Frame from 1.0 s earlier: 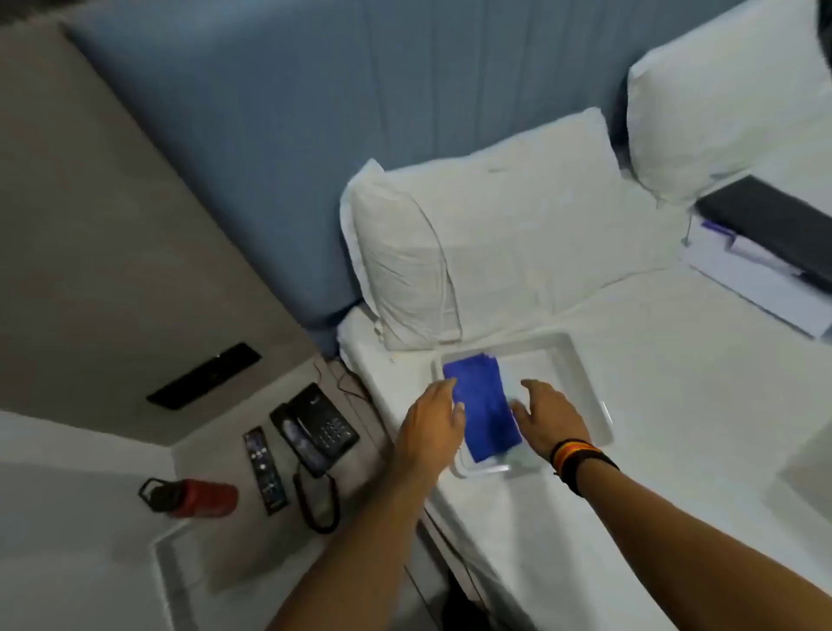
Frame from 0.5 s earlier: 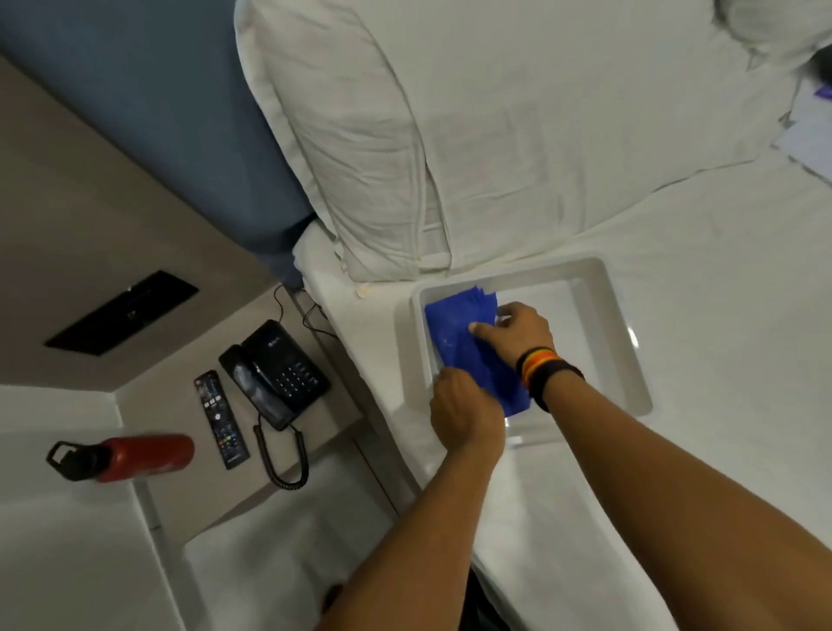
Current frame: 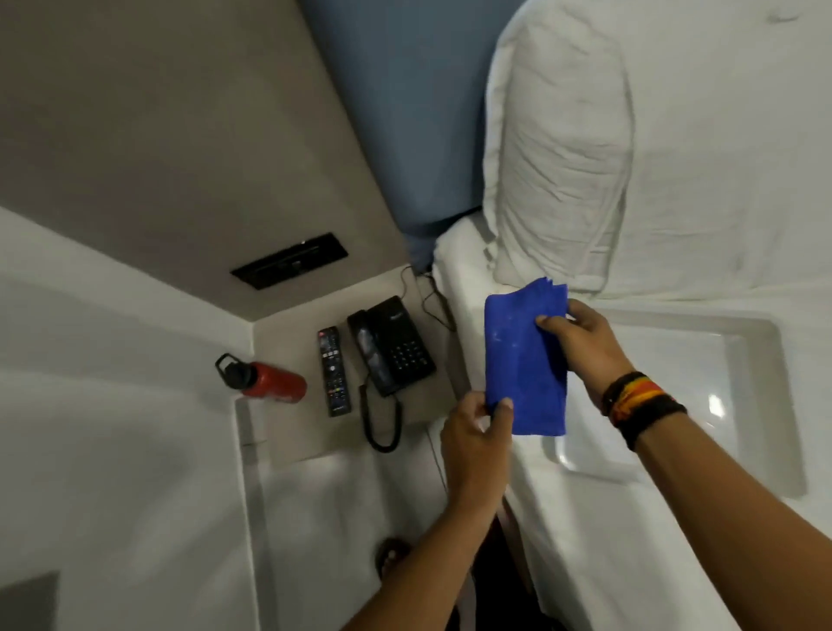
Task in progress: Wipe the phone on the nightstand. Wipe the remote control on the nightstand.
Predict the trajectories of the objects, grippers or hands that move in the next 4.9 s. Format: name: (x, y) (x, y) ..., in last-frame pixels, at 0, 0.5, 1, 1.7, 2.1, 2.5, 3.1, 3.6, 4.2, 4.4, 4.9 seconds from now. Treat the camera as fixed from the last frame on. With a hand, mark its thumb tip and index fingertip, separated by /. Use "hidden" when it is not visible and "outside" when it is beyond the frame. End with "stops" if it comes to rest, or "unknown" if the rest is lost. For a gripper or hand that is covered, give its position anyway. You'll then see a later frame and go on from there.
blue cloth: (525, 358) (363, 338) (361, 349) (409, 392) (382, 324) (408, 360) (385, 363) (310, 342) (297, 337) (293, 364) (305, 340)
black remote control: (334, 371) (334, 371) (334, 371) (334, 371) (334, 371) (334, 371) (330, 365) (299, 376) (286, 393) (280, 402) (279, 391)
left hand: (509, 397)/(506, 413) (368, 382)/(369, 372) (364, 378)/(372, 374) (365, 378)/(365, 367) (381, 359)/(372, 361) (381, 358)/(373, 361) (343, 392)/(322, 385) (306, 384)/(320, 396) (270, 409)/(324, 422) (269, 413)/(326, 426) (272, 407)/(333, 420)
right hand: (542, 319)/(534, 311) (367, 307)/(367, 310) (348, 338)/(348, 312) (431, 419)/(395, 383) (380, 330)/(377, 306) (432, 400)/(405, 365) (404, 336)/(390, 343) (323, 347)/(306, 318) (319, 345)/(296, 323) (318, 391)/(293, 364) (330, 370)/(300, 343)

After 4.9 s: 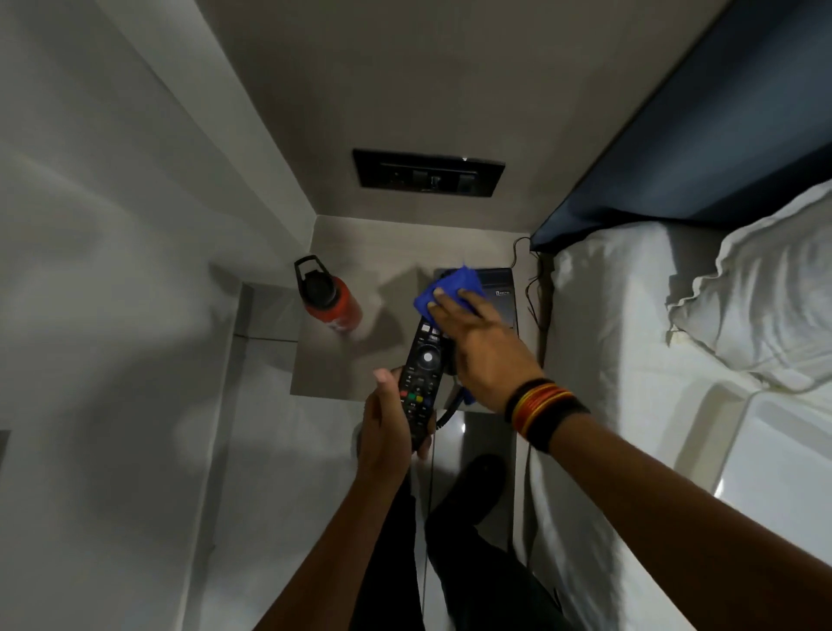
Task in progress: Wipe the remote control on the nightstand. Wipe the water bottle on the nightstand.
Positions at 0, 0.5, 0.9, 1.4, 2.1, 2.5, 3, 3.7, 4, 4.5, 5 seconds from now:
blue cloth: (451, 299) (468, 309) (446, 447) (445, 416) (448, 431) (475, 436) (467, 387) (366, 213) (387, 362) (468, 418) (480, 405)
black remote control: (425, 366) (445, 371) (432, 370) (429, 385) (405, 378) (395, 331) (403, 305) stops
red water bottle with black cap: (330, 299) (330, 299) (330, 299) (330, 299) (330, 299) (330, 299) (330, 299) (360, 290) (350, 283) (335, 289) (337, 309)
left hand: (386, 369)/(429, 400) (390, 370)/(443, 368) (370, 364)/(431, 363) (366, 382)/(432, 380) (392, 353)/(429, 379) (405, 342)/(400, 344) (355, 347)/(337, 352) (359, 214)/(355, 230) (355, 214)/(345, 221) (355, 270)/(333, 265) (391, 337)/(368, 346)
right hand: (461, 346)/(434, 295) (491, 335)/(463, 291) (468, 502)/(422, 471) (456, 481)/(418, 439) (460, 495)/(418, 466) (501, 457)/(469, 419) (490, 396)/(479, 364) (390, 274)/(363, 210) (421, 413)/(370, 369) (491, 401)/(472, 393) (499, 381)/(489, 363)

